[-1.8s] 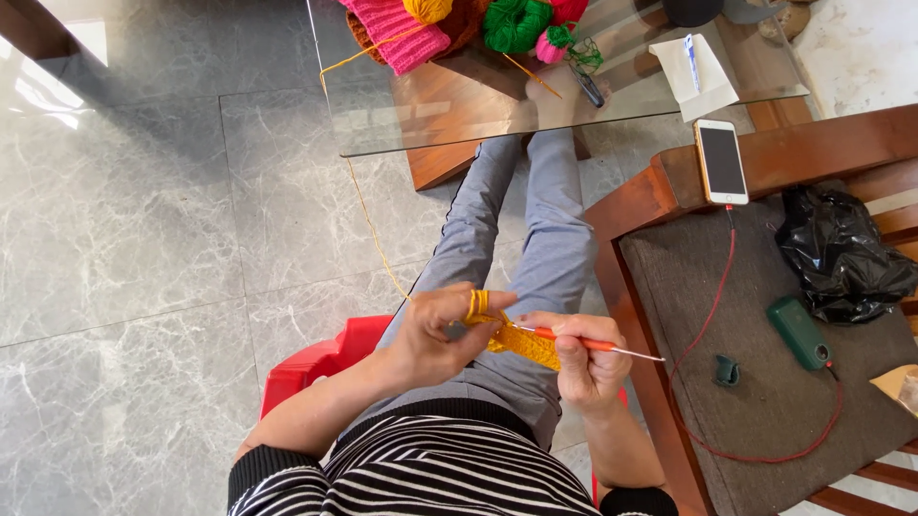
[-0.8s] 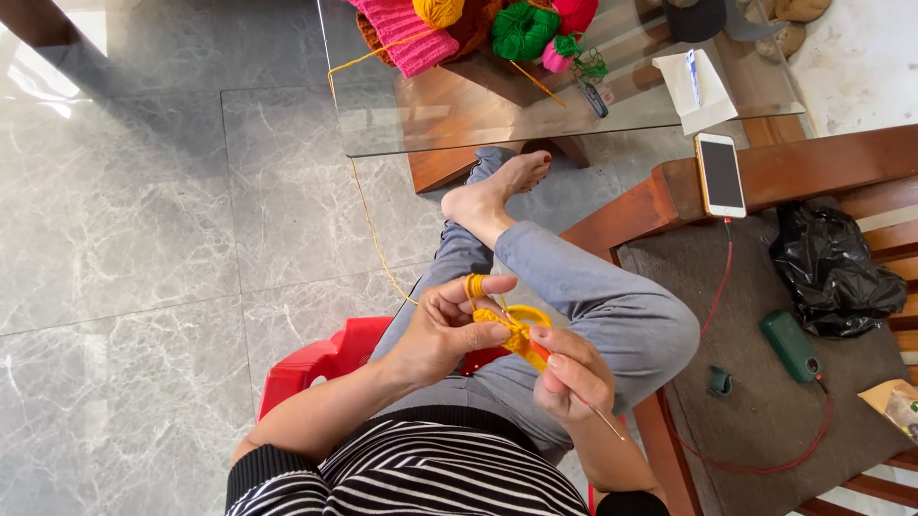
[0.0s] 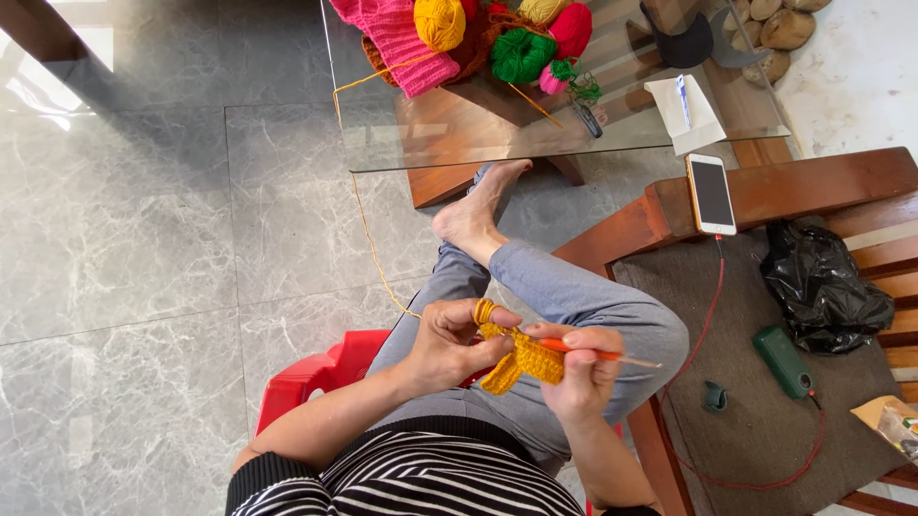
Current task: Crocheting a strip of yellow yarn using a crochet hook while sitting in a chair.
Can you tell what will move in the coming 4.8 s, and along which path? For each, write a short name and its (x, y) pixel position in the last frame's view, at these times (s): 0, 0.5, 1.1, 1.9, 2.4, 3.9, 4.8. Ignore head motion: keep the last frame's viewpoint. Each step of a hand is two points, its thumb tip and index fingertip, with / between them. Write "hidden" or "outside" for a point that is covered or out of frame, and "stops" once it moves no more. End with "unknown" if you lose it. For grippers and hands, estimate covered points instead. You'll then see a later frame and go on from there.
orange crochet hook: (579, 350) (605, 363) (565, 360) (533, 374) (542, 385) (570, 368) (526, 387)
yellow crocheted strip: (526, 358) (546, 390) (522, 377) (535, 337) (520, 340) (514, 371) (523, 341)
left hand: (512, 340)/(516, 324) (496, 333)/(450, 335) (514, 384)/(473, 235) (506, 345)/(466, 249) (500, 353)/(486, 258) (516, 373)/(510, 275) (502, 355)/(460, 257)
right hand: (582, 355)/(573, 343) (618, 364)/(598, 360) (563, 360)/(551, 354) (519, 385)/(529, 371) (527, 396)/(533, 380) (570, 375)/(561, 361) (507, 383)/(516, 375)

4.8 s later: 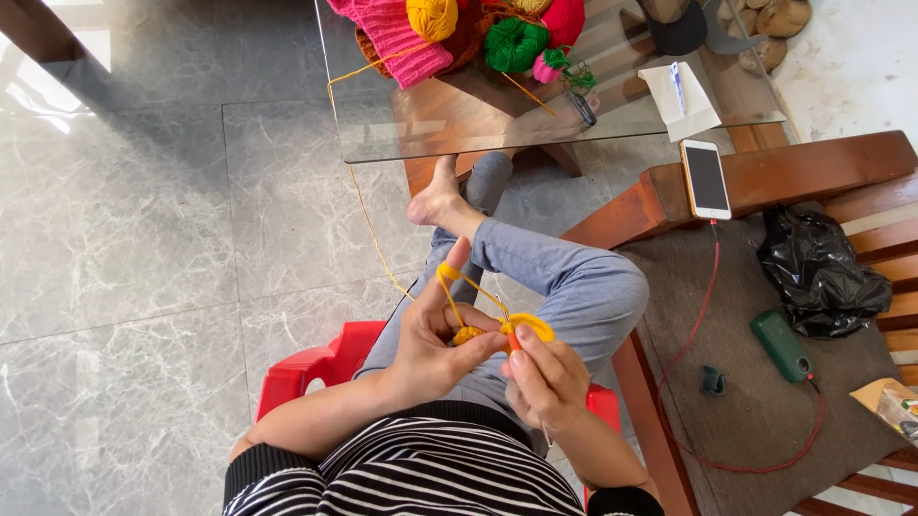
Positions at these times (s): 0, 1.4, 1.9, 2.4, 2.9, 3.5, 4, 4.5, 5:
orange crochet hook: (525, 370) (578, 347) (573, 340) (574, 348) (585, 343) (533, 368) (564, 383) (554, 343) (577, 345)
yellow crocheted strip: (521, 325) (477, 377) (517, 346) (519, 356) (522, 352) (544, 315) (510, 338) (515, 349) (520, 369)
left hand: (500, 339)/(458, 244) (491, 367)/(508, 287) (507, 338)/(511, 271) (502, 357)/(516, 282) (497, 349)/(510, 285) (499, 316)/(498, 296) (495, 340)/(496, 277) (506, 342)/(507, 296) (459, 343)/(498, 325)
right hand: (506, 367)/(515, 359) (593, 355)/(569, 345) (576, 337)/(561, 328) (587, 362)/(571, 346) (590, 346)/(572, 336) (508, 369)/(518, 352) (548, 398)/(549, 371) (561, 348)/(552, 335) (586, 348)/(569, 342)

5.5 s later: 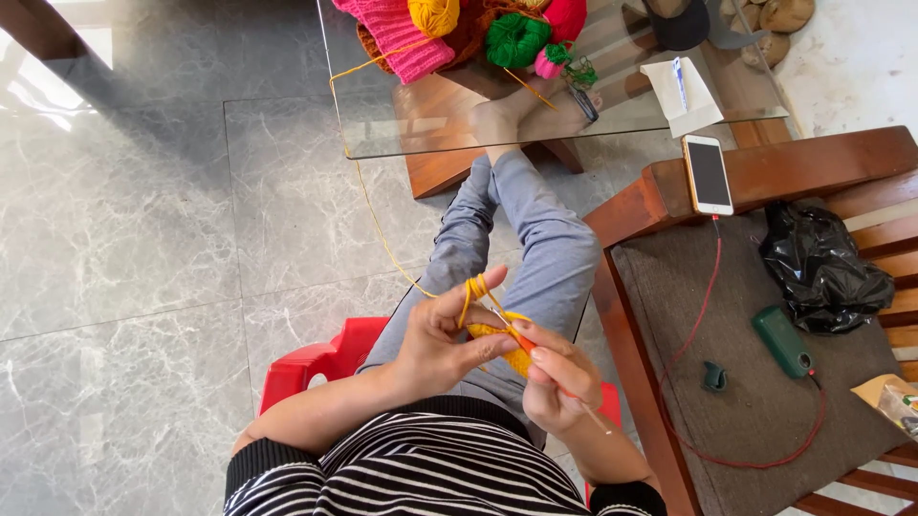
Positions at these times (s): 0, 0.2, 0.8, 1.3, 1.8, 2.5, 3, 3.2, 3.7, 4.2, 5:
orange crochet hook: (546, 365) (528, 362) (572, 376) (570, 347) (528, 356) (571, 378) (580, 340) (555, 332) (579, 322) (583, 336) (593, 340)
yellow crocheted strip: (509, 345) (531, 319) (515, 352) (511, 369) (497, 331) (491, 343) (477, 379) (509, 345) (532, 368) (531, 354) (529, 354)
left hand: (509, 346)/(499, 269) (510, 347)/(489, 264) (496, 330)/(507, 288) (505, 352)/(520, 287) (512, 337)/(508, 269) (494, 326)/(505, 284) (495, 356)/(504, 327) (500, 327)/(497, 307) (486, 291)/(490, 271) (511, 346)/(517, 287) (502, 341)/(510, 307)
right hand: (537, 369)/(536, 357) (513, 371)/(522, 361) (559, 376)/(560, 360) (583, 352)/(565, 341) (505, 356)/(509, 347) (570, 380)/(564, 369) (594, 344)/(572, 340) (575, 334)/(555, 329) (589, 316)/(571, 319) (597, 334)/(583, 328) (603, 346)/(580, 333)

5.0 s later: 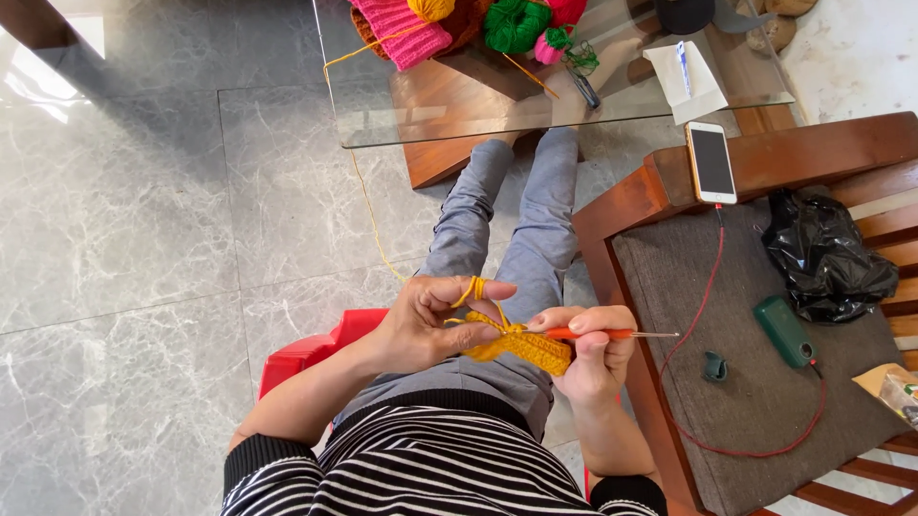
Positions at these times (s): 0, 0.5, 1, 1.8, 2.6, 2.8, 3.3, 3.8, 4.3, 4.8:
orange crochet hook: (594, 334) (575, 361) (534, 359) (564, 337) (584, 336) (571, 345) (530, 366) (530, 352) (566, 353) (592, 360)
yellow crocheted strip: (528, 348) (524, 338) (533, 301) (517, 344) (533, 363) (529, 359) (550, 313) (524, 319) (514, 346) (494, 356)
left hand: (501, 336)/(509, 301) (500, 327)/(503, 299) (507, 335)/(507, 278) (508, 337)/(501, 317) (449, 345)/(438, 342) (512, 379)/(504, 249) (507, 345)/(495, 257) (509, 339)/(491, 262) (505, 341)/(503, 270) (495, 346)/(507, 279)
right hand: (603, 340)/(581, 327) (559, 362)/(557, 345) (514, 360)/(522, 348) (559, 342)/(553, 331) (594, 337)/(578, 332) (575, 351)/(560, 342) (515, 373)/(527, 366) (513, 365)/(519, 350) (565, 365)/(555, 345) (585, 365)/(569, 348)

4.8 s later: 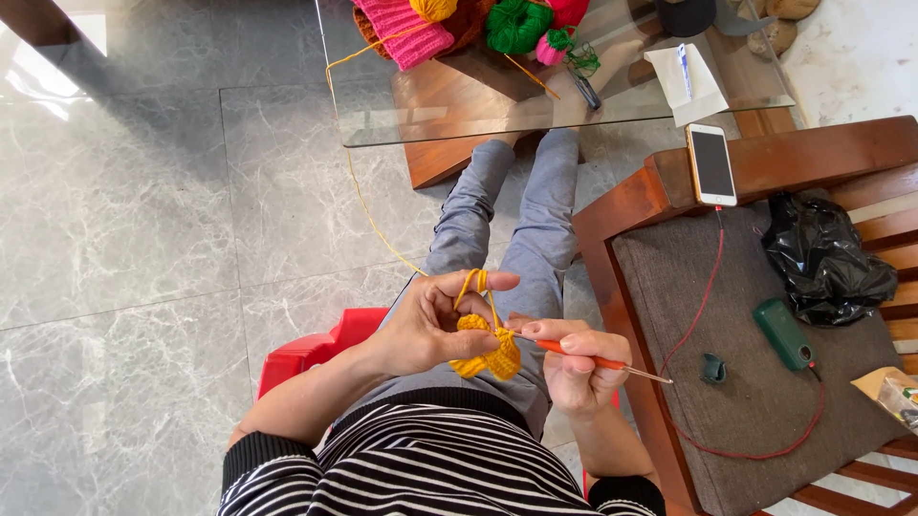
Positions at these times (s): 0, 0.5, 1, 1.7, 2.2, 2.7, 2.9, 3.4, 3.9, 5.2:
orange crochet hook: (591, 358) (584, 349) (552, 354) (557, 348) (581, 356) (583, 355) (579, 355) (573, 369) (553, 382) (584, 403)
yellow crocheted strip: (493, 354) (481, 366) (508, 340) (499, 334) (492, 339) (491, 340) (478, 344) (505, 329) (493, 348) (479, 379)
left hand: (495, 344)/(507, 277) (493, 356)/(519, 305) (516, 347)/(516, 269) (505, 338)/(506, 274) (498, 334)/(503, 289) (499, 338)/(506, 293) (480, 331)/(493, 299) (509, 337)/(509, 289) (501, 350)/(498, 286) (492, 388)/(497, 344)
right hand: (584, 364)/(569, 346) (581, 356)/(564, 344) (546, 368)/(538, 347) (548, 355)/(538, 339) (579, 364)/(566, 350) (583, 361)/(568, 349) (578, 359)/(563, 349) (572, 377)/(564, 359) (546, 394)/(544, 375) (590, 415)/(572, 395)

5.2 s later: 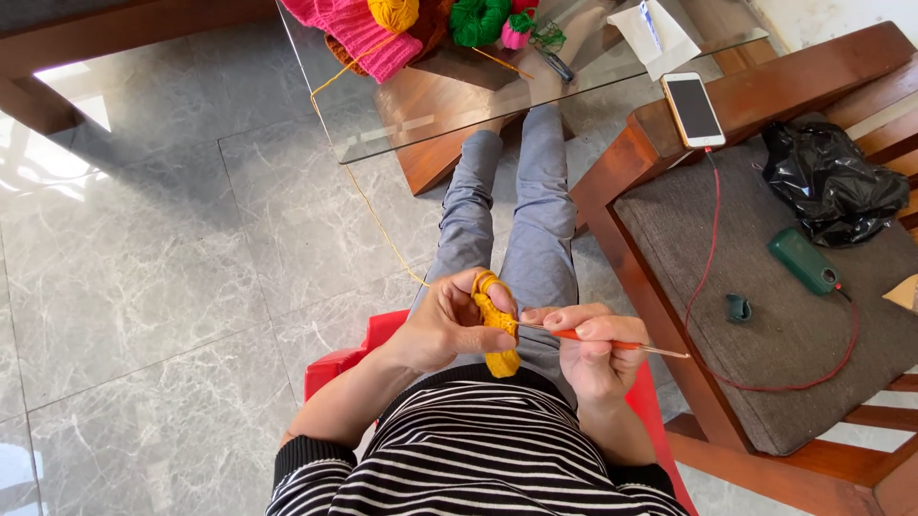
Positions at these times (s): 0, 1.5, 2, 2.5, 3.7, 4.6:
orange crochet hook: (598, 340) (558, 296) (565, 254) (522, 240) (445, 251) (414, 257)
yellow crocheted strip: (499, 338) (524, 321) (553, 298) (505, 292) (504, 255) (488, 254)
left hand: (513, 344)/(510, 305) (531, 301)/(513, 269) (493, 290)/(466, 295) (507, 279)/(506, 239) (438, 259)/(435, 253) (416, 270)/(411, 267)
right hand: (605, 348)/(586, 336) (568, 296)/(554, 293) (546, 253)/(541, 261) (493, 248)/(488, 237) (566, 236)/(599, 236) (564, 220)/(565, 224)

